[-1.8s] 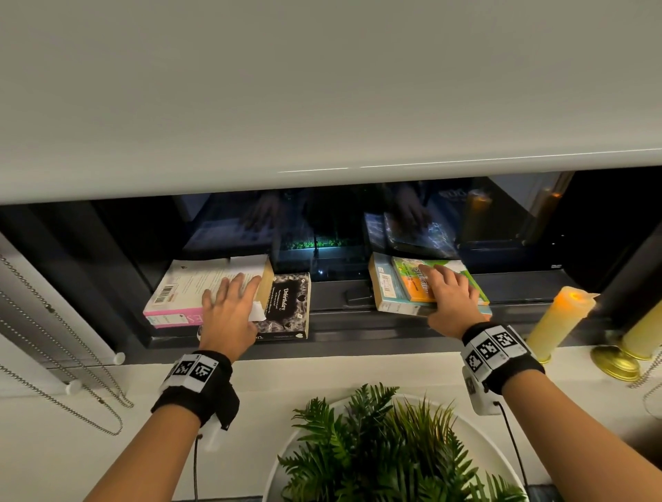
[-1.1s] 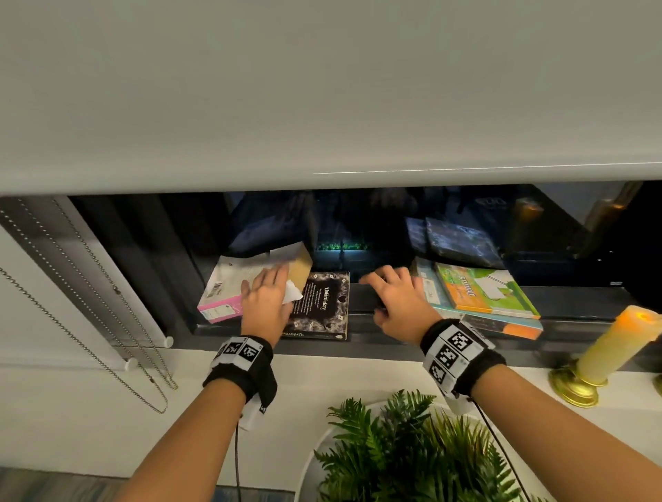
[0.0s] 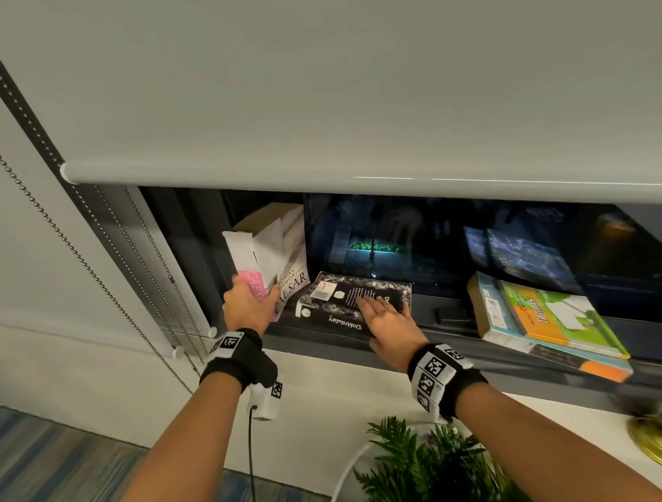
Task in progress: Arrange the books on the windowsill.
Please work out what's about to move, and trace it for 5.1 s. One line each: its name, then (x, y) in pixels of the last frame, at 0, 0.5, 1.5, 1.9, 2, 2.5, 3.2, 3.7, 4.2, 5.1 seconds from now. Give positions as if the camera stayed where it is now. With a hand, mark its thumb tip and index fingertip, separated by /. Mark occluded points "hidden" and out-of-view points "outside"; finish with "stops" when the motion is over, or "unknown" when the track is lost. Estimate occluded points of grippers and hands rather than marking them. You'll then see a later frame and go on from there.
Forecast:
thick white and pink book: (269, 257) (264, 255) (260, 259) (259, 264) (261, 264) (260, 264) (240, 250) (240, 250) (263, 265) (241, 262)
black paperback book: (354, 303) (354, 251) (390, 275) (405, 284) (402, 283) (374, 267) (353, 261) (327, 254) (334, 275) (286, 264)
left hand: (283, 285)/(248, 284) (280, 287)/(247, 288) (271, 271)/(243, 276) (262, 263)/(224, 243) (257, 254)/(220, 219) (255, 254)/(244, 239) (307, 274)/(288, 254) (319, 246)/(298, 219) (267, 246)/(252, 226) (270, 300)/(217, 241)
right hand: (373, 336)/(358, 294) (376, 288)/(376, 261) (397, 291)/(408, 281) (397, 288)/(415, 289) (399, 285)/(410, 284) (379, 245)/(383, 247) (381, 269)/(386, 271) (284, 330)/(328, 238) (322, 278)/(330, 278) (267, 288)/(284, 252)

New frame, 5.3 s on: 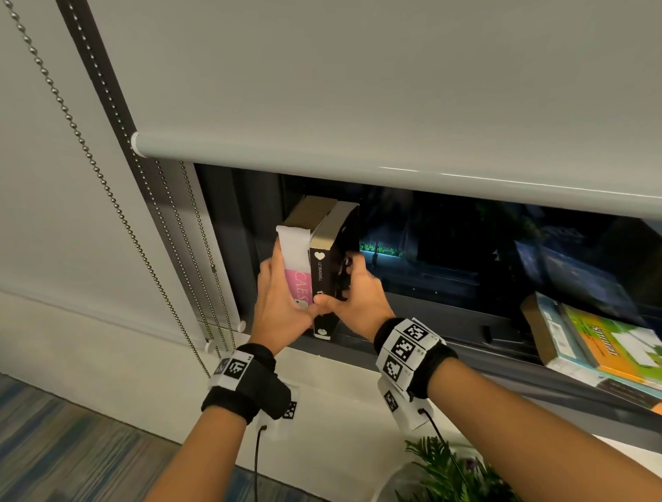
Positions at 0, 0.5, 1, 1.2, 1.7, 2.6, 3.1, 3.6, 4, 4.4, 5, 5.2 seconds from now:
teal and orange book: (574, 357) (574, 357) (574, 357) (574, 357) (574, 357) (574, 357) (574, 357) (545, 336) (542, 301) (461, 269) (413, 283) (406, 285)
thin green and orange Tennis book: (619, 344) (619, 344) (619, 344) (619, 344) (619, 344) (619, 344) (619, 344) (613, 349) (622, 346) (542, 341) (434, 335) (427, 310)
left hand: (332, 301)/(285, 240) (310, 296)/(290, 257) (298, 288)/(287, 268) (302, 275)/(278, 249) (279, 253)/(284, 229) (295, 251)/(294, 229) (422, 294)/(434, 281) (511, 342)/(519, 322) (518, 302)/(506, 308) (485, 265)/(466, 265) (424, 274)/(418, 232) (431, 274)/(412, 243)
right hand: (313, 298)/(340, 256) (308, 299)/(342, 249) (314, 305)/(340, 252) (308, 296)/(336, 252) (307, 275)/(318, 229) (325, 284)/(348, 216) (426, 288)/(454, 241) (568, 381)/(564, 313) (564, 331)/(562, 290) (464, 277)/(468, 263) (405, 312)/(414, 266) (418, 323)/(416, 267)

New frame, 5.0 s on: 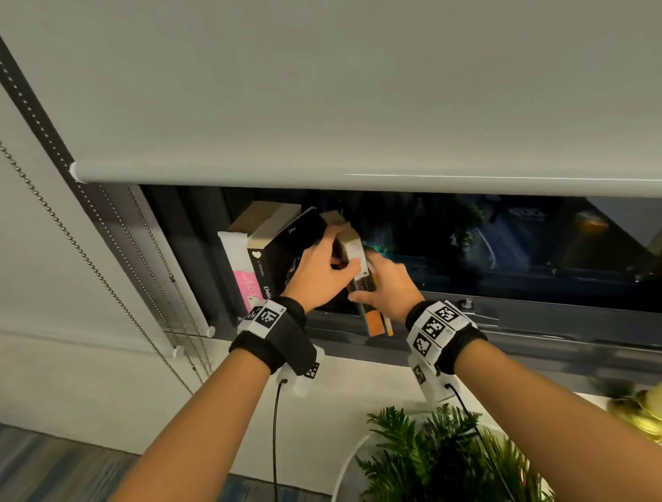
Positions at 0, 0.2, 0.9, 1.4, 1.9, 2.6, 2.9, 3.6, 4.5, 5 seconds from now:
teal and orange book: (358, 271) (353, 274) (306, 267) (303, 264) (334, 256) (359, 255) (333, 280) (342, 296) (342, 282) (333, 277)
thin green and orange Tennis book: (385, 316) (378, 294) (383, 277) (362, 278) (378, 283) (438, 269) (427, 268) (356, 278) (370, 274) (355, 296)
left hand: (358, 261)/(349, 225) (363, 260)/(345, 235) (297, 265)/(280, 241) (305, 279)/(284, 234) (323, 286)/(297, 237) (322, 274)/(341, 243) (316, 283)/(328, 264) (326, 290)/(338, 273) (334, 263)/(343, 261) (325, 255)/(336, 253)
right hand: (348, 297)/(354, 255) (362, 306)/(357, 256) (388, 296)/(390, 292) (378, 269)/(375, 266) (400, 272)/(395, 264) (439, 250)/(447, 256) (431, 259)/(432, 254) (355, 290)/(357, 291) (362, 275)/(375, 281) (340, 294)/(353, 293)

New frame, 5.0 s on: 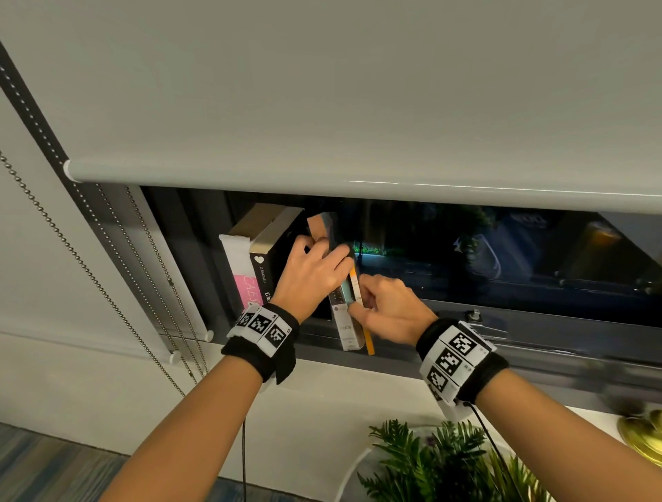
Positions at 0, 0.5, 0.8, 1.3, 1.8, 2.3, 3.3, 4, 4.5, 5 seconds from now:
teal and orange book: (337, 285) (351, 272) (343, 271) (311, 267) (302, 270) (292, 273) (295, 270) (298, 234) (305, 265) (299, 268)
thin green and orange Tennis book: (360, 305) (372, 282) (360, 294) (329, 283) (323, 283) (313, 284) (316, 283) (367, 242) (339, 275) (321, 274)
left hand: (331, 262)/(342, 260) (337, 268)/(358, 244) (355, 267)/(340, 229) (316, 263)/(304, 243) (275, 300)/(276, 231) (278, 300)/(265, 243) (295, 295)/(279, 239) (321, 298)/(327, 254) (309, 274)/(327, 260) (297, 302)/(288, 238)
right hand: (345, 303)/(359, 303) (347, 307)/(361, 282) (336, 311)/(348, 288) (311, 309)/(328, 265) (313, 299)/(314, 251) (296, 288)/(304, 252) (300, 291)/(304, 249) (416, 240)/(418, 224) (329, 305)/(342, 271) (315, 311)/(323, 281)

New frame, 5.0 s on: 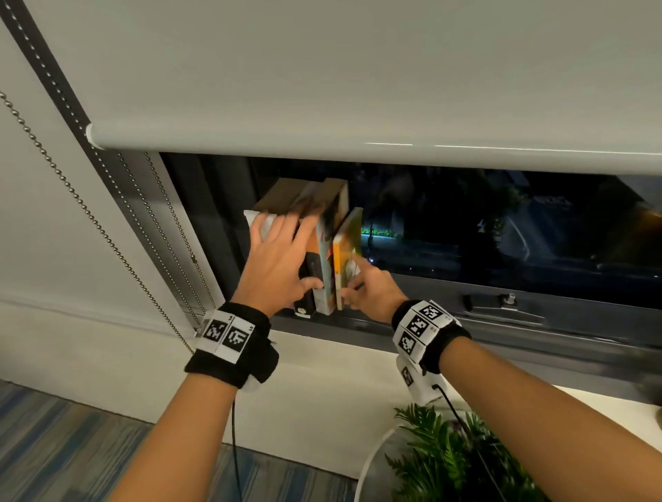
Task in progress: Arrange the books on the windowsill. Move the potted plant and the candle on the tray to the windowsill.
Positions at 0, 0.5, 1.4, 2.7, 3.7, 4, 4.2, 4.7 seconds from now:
teal and orange book: (326, 246) (323, 249) (320, 259) stops
left hand: (325, 282)/(316, 215) (328, 274)/(310, 206) (336, 288)/(311, 220) outside outside outside outside outside
right hand: (342, 291)/(349, 261) (336, 289)/(352, 250) (366, 282)/(382, 242) outside outside outside outside outside

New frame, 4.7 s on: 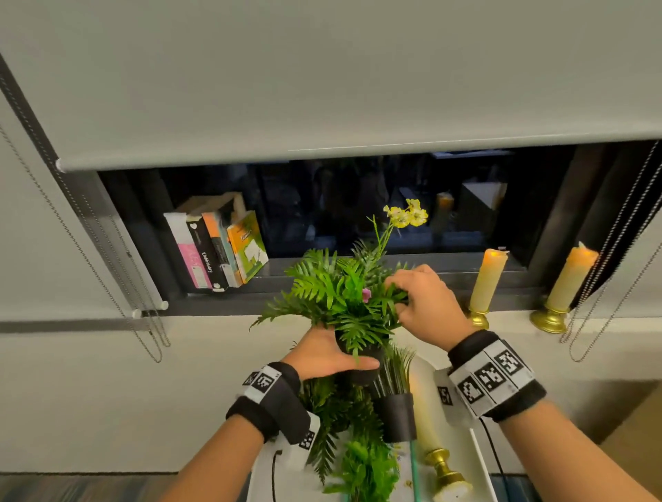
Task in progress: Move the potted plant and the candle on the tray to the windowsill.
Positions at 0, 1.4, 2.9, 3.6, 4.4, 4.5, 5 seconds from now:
potted fern with flowers: (354, 311) (405, 223) (438, 202) (438, 202) (447, 222) (450, 222) (457, 223)
candle with gold base: (486, 287) (486, 287) (486, 287) (396, 245) (386, 232) (387, 230) (399, 231)
left hand: (375, 364)/(368, 335) (363, 270)/(356, 245) (342, 268)/(347, 259) (380, 270)/(381, 252) (397, 245)/(391, 239) (398, 244)/(390, 239) (403, 246)/(400, 241)
right hand: (401, 303)/(381, 286) (388, 267)/(415, 256) (480, 276)/(512, 275) (381, 235)/(395, 230) (433, 258)/(441, 253) (438, 256)/(446, 253) (444, 258)/(450, 255)

